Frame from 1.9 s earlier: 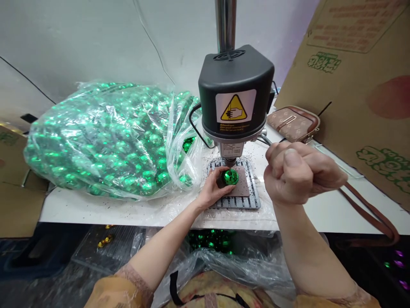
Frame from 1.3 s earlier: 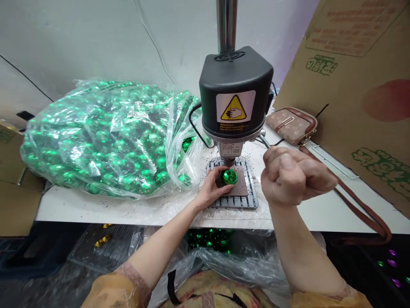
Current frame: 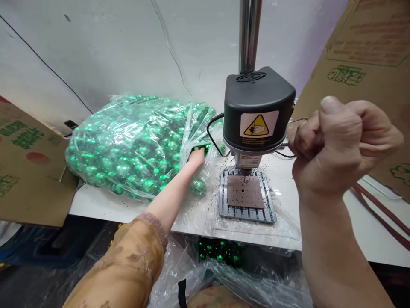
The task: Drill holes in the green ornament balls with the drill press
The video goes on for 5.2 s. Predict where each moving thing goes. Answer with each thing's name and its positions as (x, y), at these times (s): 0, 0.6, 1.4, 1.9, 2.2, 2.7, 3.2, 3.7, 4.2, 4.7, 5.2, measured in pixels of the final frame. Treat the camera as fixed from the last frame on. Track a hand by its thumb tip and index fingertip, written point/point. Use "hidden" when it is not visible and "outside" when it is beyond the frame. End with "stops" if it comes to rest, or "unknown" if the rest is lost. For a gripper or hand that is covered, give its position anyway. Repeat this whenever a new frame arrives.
drill press feed lever: (292, 141) (294, 144) (298, 147) (297, 147) (297, 146) (295, 155) (292, 156) (292, 158) (294, 157) (295, 147) (293, 146)
green ornament ball: hidden (213, 166) (238, 182) (242, 183) (244, 186) (245, 186) (245, 186) (245, 186) (245, 186) (243, 254) hidden
left hand: (206, 156)/(207, 150) (210, 157)/(213, 155) (243, 188)/(235, 174) (247, 191)/(239, 176) (253, 196)/(244, 178) (252, 195)/(243, 179) (252, 196)/(244, 180) (252, 196)/(244, 180) (253, 195)/(244, 179) (245, 261)/(251, 253) (206, 171)/(215, 165)
right hand: (325, 101)/(315, 144) (326, 102)/(315, 145) (326, 105)/(328, 147) (327, 101)/(326, 147) (329, 102)/(326, 146) (323, 138)/(324, 174) (313, 155)/(319, 184) (302, 167)/(319, 192) (311, 153)/(316, 184) (321, 106)/(322, 144) (324, 108)/(320, 149)

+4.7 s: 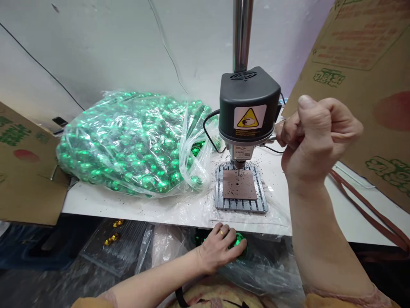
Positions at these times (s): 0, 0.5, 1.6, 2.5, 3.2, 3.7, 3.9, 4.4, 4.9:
drill press feed lever: (281, 137) (279, 136) (280, 138) (283, 138) (282, 141) (280, 146) (280, 147) (279, 149) (281, 134)
green ornament ball: hidden hidden (217, 173) (235, 177) (239, 179) stops
left hand: (239, 248)/(244, 240) (202, 167)/(211, 160) (219, 168)/(218, 164) (241, 179)/(235, 169) (244, 186)/(237, 172) (244, 186)/(237, 173) (244, 186)/(236, 173) (244, 186)/(236, 173) (242, 187)/(233, 175)
right hand: (300, 101)/(302, 134) (303, 103)/(301, 138) (307, 104)/(301, 139) (309, 104)/(303, 141) (302, 122)/(304, 155) (294, 143)/(302, 168) (290, 149)/(302, 173) (283, 160)/(299, 180) (297, 95)/(307, 128)

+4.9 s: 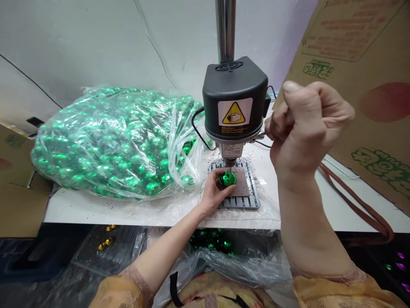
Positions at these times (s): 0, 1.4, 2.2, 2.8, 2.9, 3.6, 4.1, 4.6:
drill press feed lever: (269, 132) (268, 131) (271, 134) (271, 134) (272, 133) (270, 140) (268, 143) (268, 146)
green ornament ball: hidden (193, 146) (223, 174) (229, 176) stops
left hand: (234, 185)/(225, 173) (193, 138)/(197, 140) (225, 179)/(220, 168) (235, 183)/(229, 170) stops
right hand: (285, 87)/(295, 124) (293, 86)/(286, 127) (293, 85)/(292, 127) (290, 86)/(292, 127) (292, 86)/(292, 127) (292, 110)/(293, 148) (285, 138)/(293, 165) (276, 151)/(293, 175)

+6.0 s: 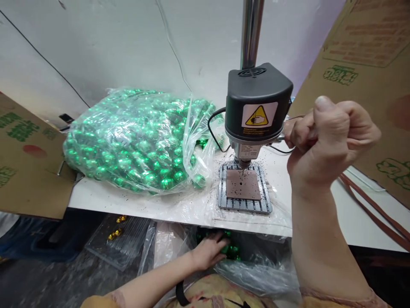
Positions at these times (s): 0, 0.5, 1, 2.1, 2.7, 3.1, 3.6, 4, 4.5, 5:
drill press feed lever: (288, 138) (287, 137) (288, 134) (294, 136) (295, 137) (295, 137) (289, 144) (287, 146) (286, 149) (287, 143)
green ornament ball: hidden hidden (205, 145) (232, 177) (239, 178) (241, 179) stops
left hand: (223, 257)/(229, 244) (217, 175)/(225, 173) (209, 151)/(210, 143) (234, 182)/(231, 169) (244, 185)/(239, 171) (248, 187)/(241, 171) stops
right hand: (319, 102)/(315, 140) (317, 105)/(309, 142) (314, 109)/(309, 145) (319, 108)/(311, 144) (322, 107)/(313, 145) (317, 108)/(313, 145) (309, 139)/(311, 169) (302, 145)/(310, 171) (295, 154)/(311, 177) (306, 134)/(311, 166)

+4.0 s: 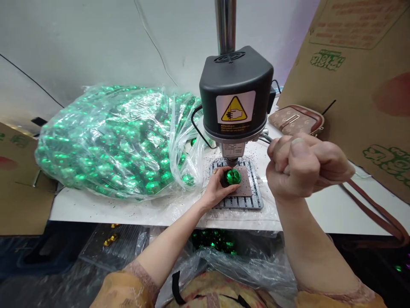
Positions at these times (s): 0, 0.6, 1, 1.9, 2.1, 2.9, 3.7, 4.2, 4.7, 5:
drill press feed lever: (272, 143) (272, 146) (272, 140) (272, 134) (271, 135) (268, 135) (272, 139) (273, 134) stops
green ornament ball: hidden hidden hidden hidden hidden hidden (208, 173) (224, 171) (231, 174) (233, 177)
left hand: (240, 185)/(232, 170) (240, 185)/(231, 170) (240, 184)/(231, 169) (219, 266)/(220, 251) (231, 236)/(233, 234) (198, 147)/(200, 140) (208, 171)/(209, 161) (228, 171)/(225, 163) (236, 180)/(232, 166) (237, 185)/(232, 168)
right hand: (288, 142)/(298, 170) (280, 153)/(299, 176) (291, 130)/(299, 165) (302, 90)/(295, 134) (298, 95)/(303, 138) (299, 97)/(301, 144) (302, 93)/(302, 140) (305, 92)/(306, 138) (307, 94)/(306, 138) (309, 93)/(308, 137)

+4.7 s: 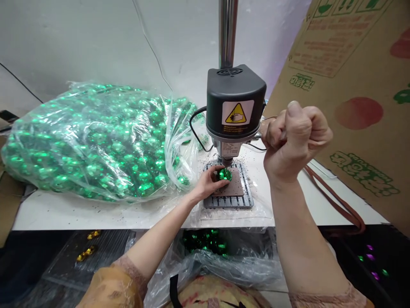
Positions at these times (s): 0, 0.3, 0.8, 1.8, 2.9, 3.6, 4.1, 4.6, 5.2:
drill press feed lever: (265, 136) (264, 136) (262, 141) (262, 147) (263, 136) (262, 136) (265, 137) stops
green ornament ball: (225, 175) (227, 178) (227, 178) (227, 179) (224, 260) hidden hidden hidden hidden
green ornament ball: (183, 181) (183, 181) (183, 181) (183, 181) (183, 181) (186, 179) (175, 178) (193, 178) (203, 180)
left hand: (229, 180)/(225, 168) (230, 186)/(225, 170) (230, 186)/(226, 170) (231, 186)/(226, 170) (225, 270)/(227, 243) (183, 187)/(189, 179) (178, 185)/(183, 177) (199, 179)/(196, 169) (197, 170)/(203, 168)
right hand: (289, 105)/(289, 139) (291, 104)/(291, 138) (284, 131)/(290, 159) (273, 149)/(288, 171) (290, 102)/(292, 139) (290, 107)/(292, 141) (288, 109)/(283, 143) (287, 112)/(286, 145) (288, 113)/(287, 147)

